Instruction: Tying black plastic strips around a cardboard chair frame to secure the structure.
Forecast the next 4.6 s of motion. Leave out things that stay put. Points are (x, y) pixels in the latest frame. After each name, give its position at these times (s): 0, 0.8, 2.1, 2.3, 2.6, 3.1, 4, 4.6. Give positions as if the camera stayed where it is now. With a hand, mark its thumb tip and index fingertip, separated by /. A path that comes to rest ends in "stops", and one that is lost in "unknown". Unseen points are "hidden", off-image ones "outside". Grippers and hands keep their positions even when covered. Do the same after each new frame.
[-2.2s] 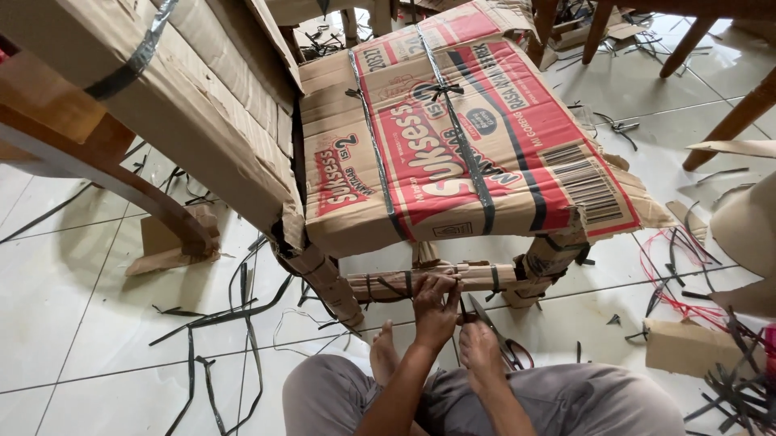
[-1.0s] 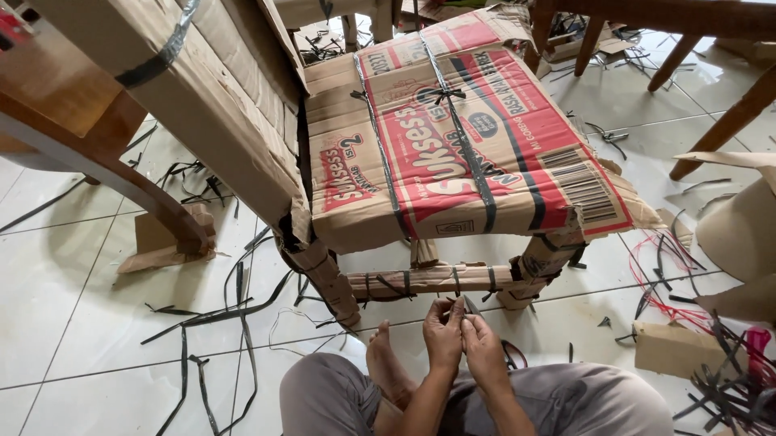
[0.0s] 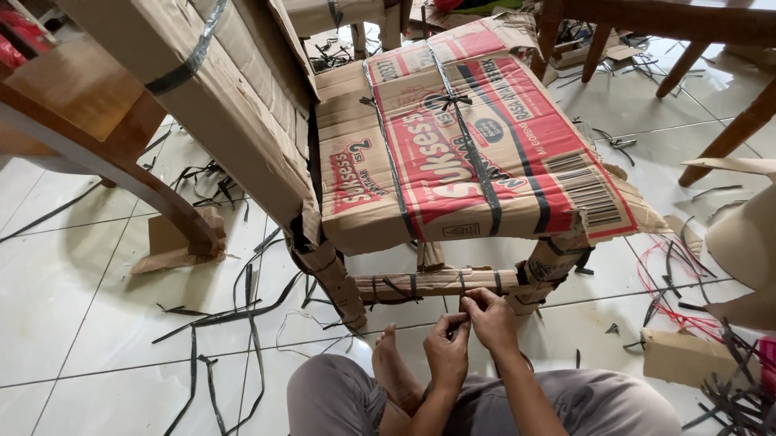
left hand: (467, 320)/(470, 318) (460, 321)/(466, 325) (464, 305)/(465, 308) (465, 305)/(467, 308) (464, 308)/(473, 306) (454, 327)/(465, 306) (459, 300)/(457, 309) (466, 287)/(465, 295)
right hand: (465, 300)/(462, 300) (464, 313)/(455, 307) (468, 311)/(464, 310) (468, 309)/(465, 307) (466, 316)/(461, 307) (467, 316)/(461, 314) (470, 315)/(464, 310) (477, 317)/(469, 309)

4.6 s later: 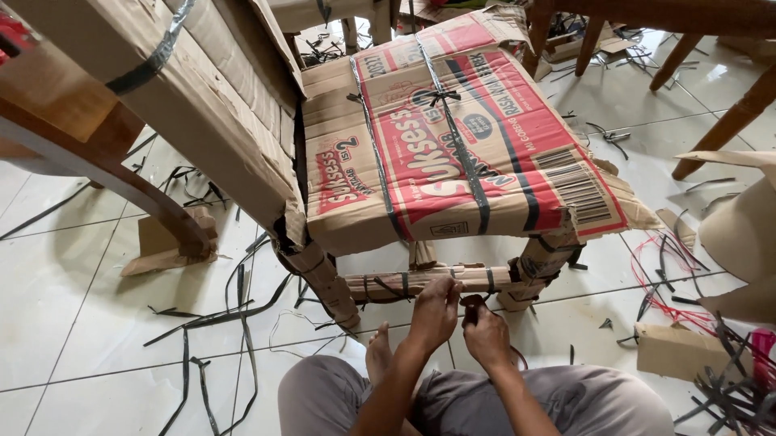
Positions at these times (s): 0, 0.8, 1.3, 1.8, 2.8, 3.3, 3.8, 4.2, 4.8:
left hand: (458, 285)/(456, 294) (472, 265)/(464, 273) (467, 268)/(470, 257) (467, 266)/(470, 257) (468, 260)/(467, 264) (466, 258)/(462, 267) (466, 270)/(463, 280) (466, 262)/(463, 277) (456, 271)/(452, 281)
right hand: (470, 315)/(463, 307) (473, 316)/(461, 310) (472, 319)/(461, 317) (468, 312)/(458, 311) (471, 294)/(468, 302) (472, 294)/(474, 310) (473, 292)/(475, 309) (473, 289)/(472, 303) (469, 295)/(475, 310)

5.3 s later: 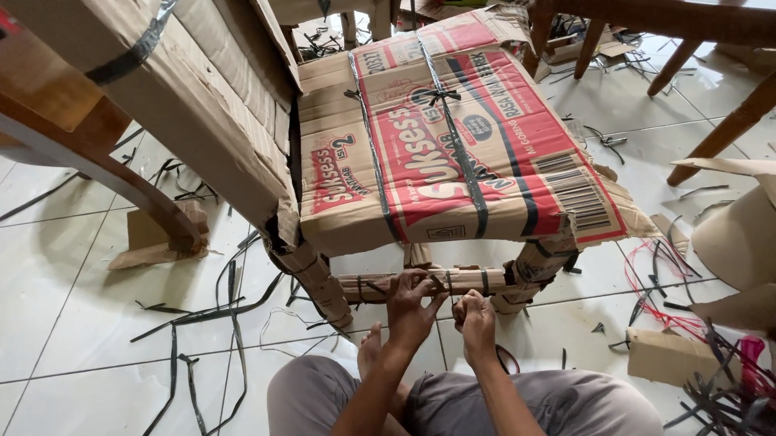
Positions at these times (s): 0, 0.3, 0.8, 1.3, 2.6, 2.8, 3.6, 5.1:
left hand: (446, 294)/(437, 283) (456, 292)/(452, 291) (456, 289)/(451, 288) (454, 288)/(448, 285) (454, 290)/(447, 269) (453, 291)/(445, 265) (450, 293)/(446, 265) (446, 285)/(442, 285)
right hand: (463, 301)/(470, 313) (463, 301)/(472, 312) (464, 301)/(471, 313) (469, 300)/(461, 312) (456, 302)/(449, 294) (455, 302)/(448, 286) (458, 292)/(465, 288) (452, 297)/(448, 293)

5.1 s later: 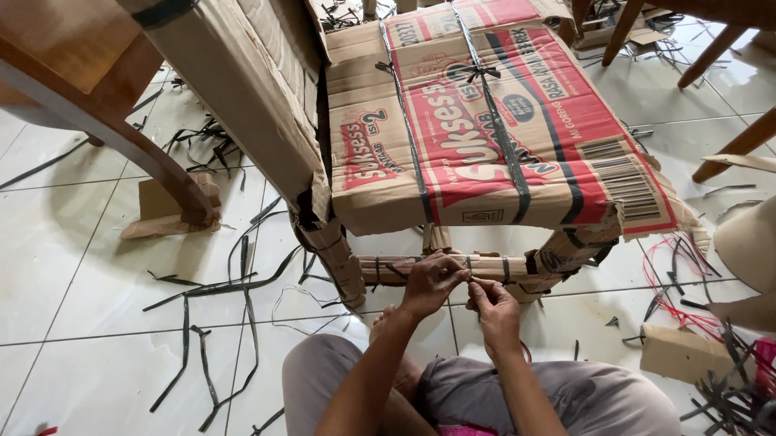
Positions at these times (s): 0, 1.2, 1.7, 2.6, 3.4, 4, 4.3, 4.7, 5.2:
black plastic strip: (469, 274) (475, 281) (479, 282) (478, 284) (484, 289) (496, 294) (499, 290) (498, 294) (503, 288)
left hand: (468, 272)/(463, 272) (476, 263)/(470, 262) (483, 258)/(478, 261) (483, 255)/(476, 257) (483, 279)/(485, 272) (487, 272)/(482, 275) (485, 265)/(475, 270) (486, 259)/(477, 270) (489, 258)/(482, 282)
right hand: (472, 284)/(468, 280) (473, 295)/(473, 285) (473, 291)/(466, 292) (476, 307)/(468, 302) (479, 303)/(468, 300) (479, 306)/(472, 303) (472, 300)/(472, 304) (478, 304)/(476, 307) (482, 299)/(475, 304)

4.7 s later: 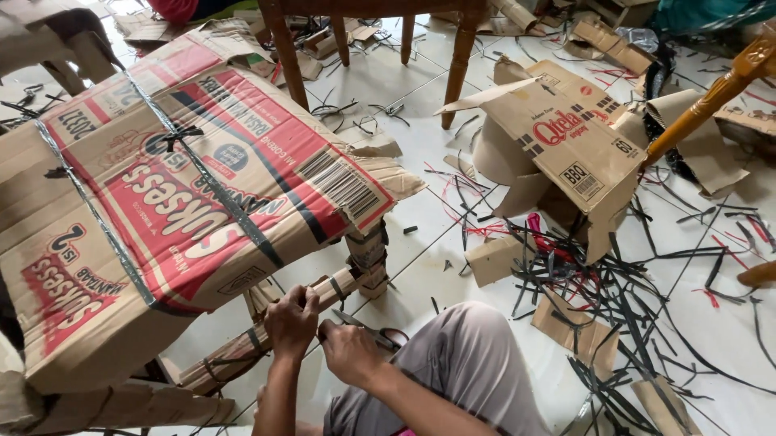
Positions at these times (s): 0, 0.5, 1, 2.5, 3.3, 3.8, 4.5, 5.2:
left hand: (310, 291)/(310, 305) (306, 292)/(313, 317) (310, 295)/(305, 313) (308, 297)/(305, 295) (314, 317)/(298, 296) (314, 342)/(296, 317) (212, 391)/(152, 429) (189, 404)/(148, 414)
right hand: (325, 336)/(326, 339) (325, 330)/(322, 338) (322, 332)/(321, 335) (351, 385)/(345, 392) (351, 385)/(344, 392) (351, 383)/(345, 390) (361, 272)/(387, 244) (344, 269)/(359, 268)

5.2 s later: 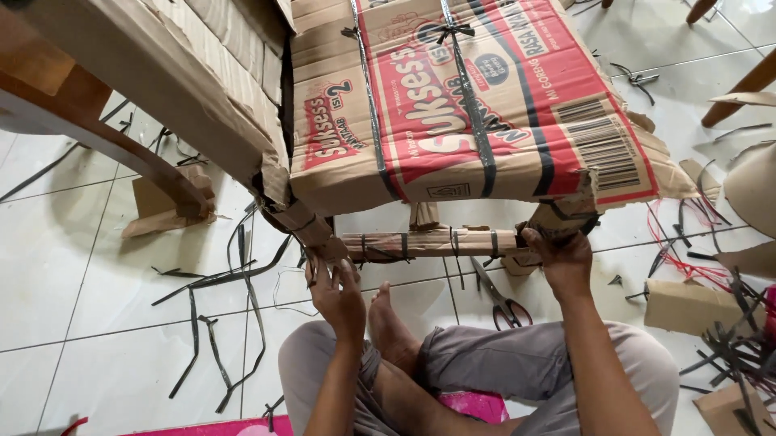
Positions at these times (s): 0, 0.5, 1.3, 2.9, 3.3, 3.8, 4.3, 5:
cardboard-wrapped chair: (389, 101) (421, 93) (497, 65) (411, 90) (406, 98) (414, 96) (432, 91) (420, 100)
left hand: (347, 262)/(320, 252) (374, 240)/(330, 241) (582, 189)/(593, 147) (582, 227)/(587, 209) (589, 221)/(594, 196) (649, 193)/(602, 177) (646, 192)/(611, 190) (615, 231)/(558, 208)
right hand: (519, 227)/(533, 234) (534, 244)/(570, 206) (660, 160)/(612, 155) outside outside outside outside/(529, 11) (573, 208)/(554, 207)

